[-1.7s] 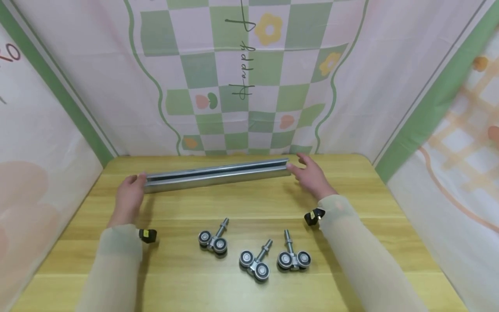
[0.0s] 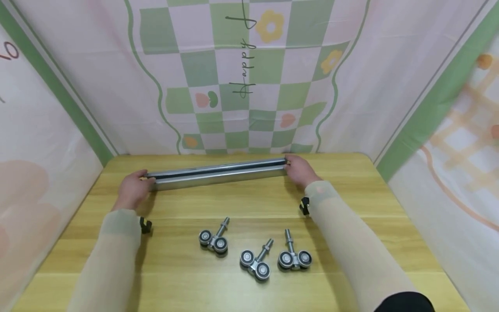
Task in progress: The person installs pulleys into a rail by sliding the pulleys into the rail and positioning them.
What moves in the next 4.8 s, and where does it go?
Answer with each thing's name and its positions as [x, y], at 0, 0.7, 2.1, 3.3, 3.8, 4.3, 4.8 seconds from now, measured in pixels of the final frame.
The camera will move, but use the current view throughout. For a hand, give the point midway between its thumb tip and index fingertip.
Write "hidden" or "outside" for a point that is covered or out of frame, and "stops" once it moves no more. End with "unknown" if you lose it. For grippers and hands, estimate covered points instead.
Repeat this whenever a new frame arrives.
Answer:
long metal channel rail: [218, 174] [219, 174] [231, 175] [236, 186] stops
left hand: [160, 174] [166, 177] [176, 175] [179, 184] [178, 188] stops
right hand: [296, 160] [293, 164] [304, 170] [314, 184] stops

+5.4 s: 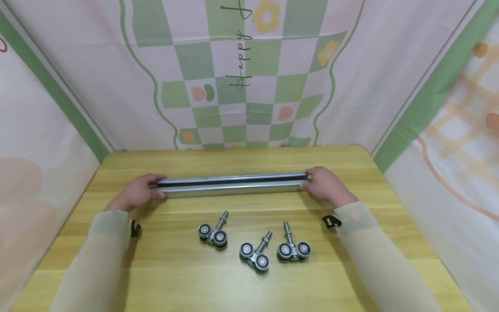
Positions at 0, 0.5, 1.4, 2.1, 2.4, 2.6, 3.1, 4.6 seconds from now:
right hand: [315, 176] [317, 185] [300, 216] [294, 229] stops

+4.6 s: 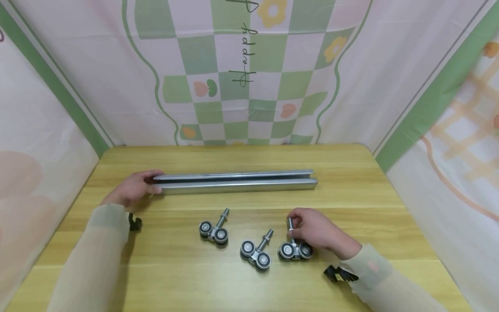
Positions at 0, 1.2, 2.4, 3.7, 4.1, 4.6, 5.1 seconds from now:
four-wheel metal pulley with bolt: [295, 245] [296, 246] [309, 232] [312, 222] stops
right hand: [298, 228] [300, 225] [317, 210] [324, 208] [324, 213] [323, 216] [325, 218]

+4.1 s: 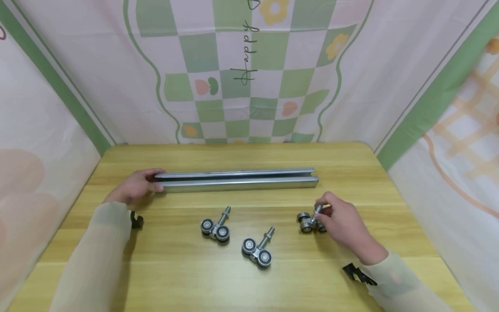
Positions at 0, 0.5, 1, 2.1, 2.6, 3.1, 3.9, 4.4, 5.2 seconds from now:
four-wheel metal pulley with bolt: [313, 220] [313, 221] [314, 221] [314, 221] [321, 214] [333, 200] [347, 184] [349, 179] [343, 177]
right hand: [326, 211] [325, 214] [327, 216] [329, 212] [336, 204] [351, 191] [368, 175] [370, 170] [361, 167]

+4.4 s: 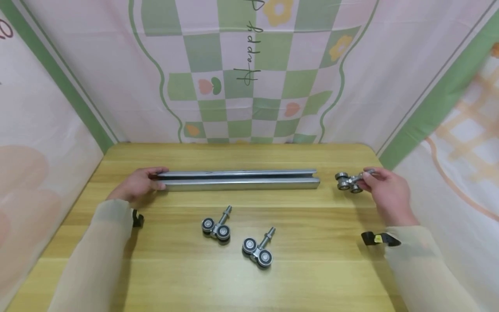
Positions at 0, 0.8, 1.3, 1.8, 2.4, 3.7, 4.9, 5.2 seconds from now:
four-wheel metal pulley with bolt: [351, 181] [345, 179] [343, 179] [339, 179] [331, 178] [324, 178] [317, 177] [315, 177]
right hand: [372, 173] [363, 169] [359, 167] [355, 168] [347, 167] [339, 167] [332, 164] [330, 164]

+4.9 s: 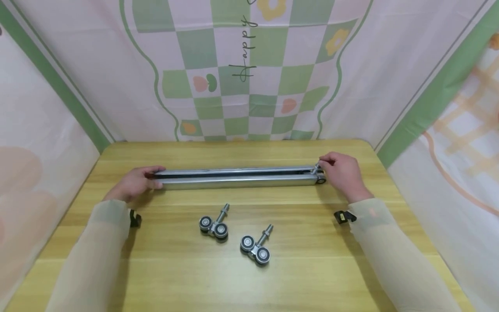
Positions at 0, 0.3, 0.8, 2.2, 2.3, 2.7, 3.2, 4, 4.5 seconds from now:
four-wheel metal pulley with bolt: [315, 173] [313, 174] [302, 173] [276, 173] [272, 173] [263, 173] [248, 174] [228, 174] [220, 174]
right hand: [330, 161] [328, 161] [318, 161] [287, 162] [284, 162] [273, 162] [257, 164] [236, 165] [229, 167]

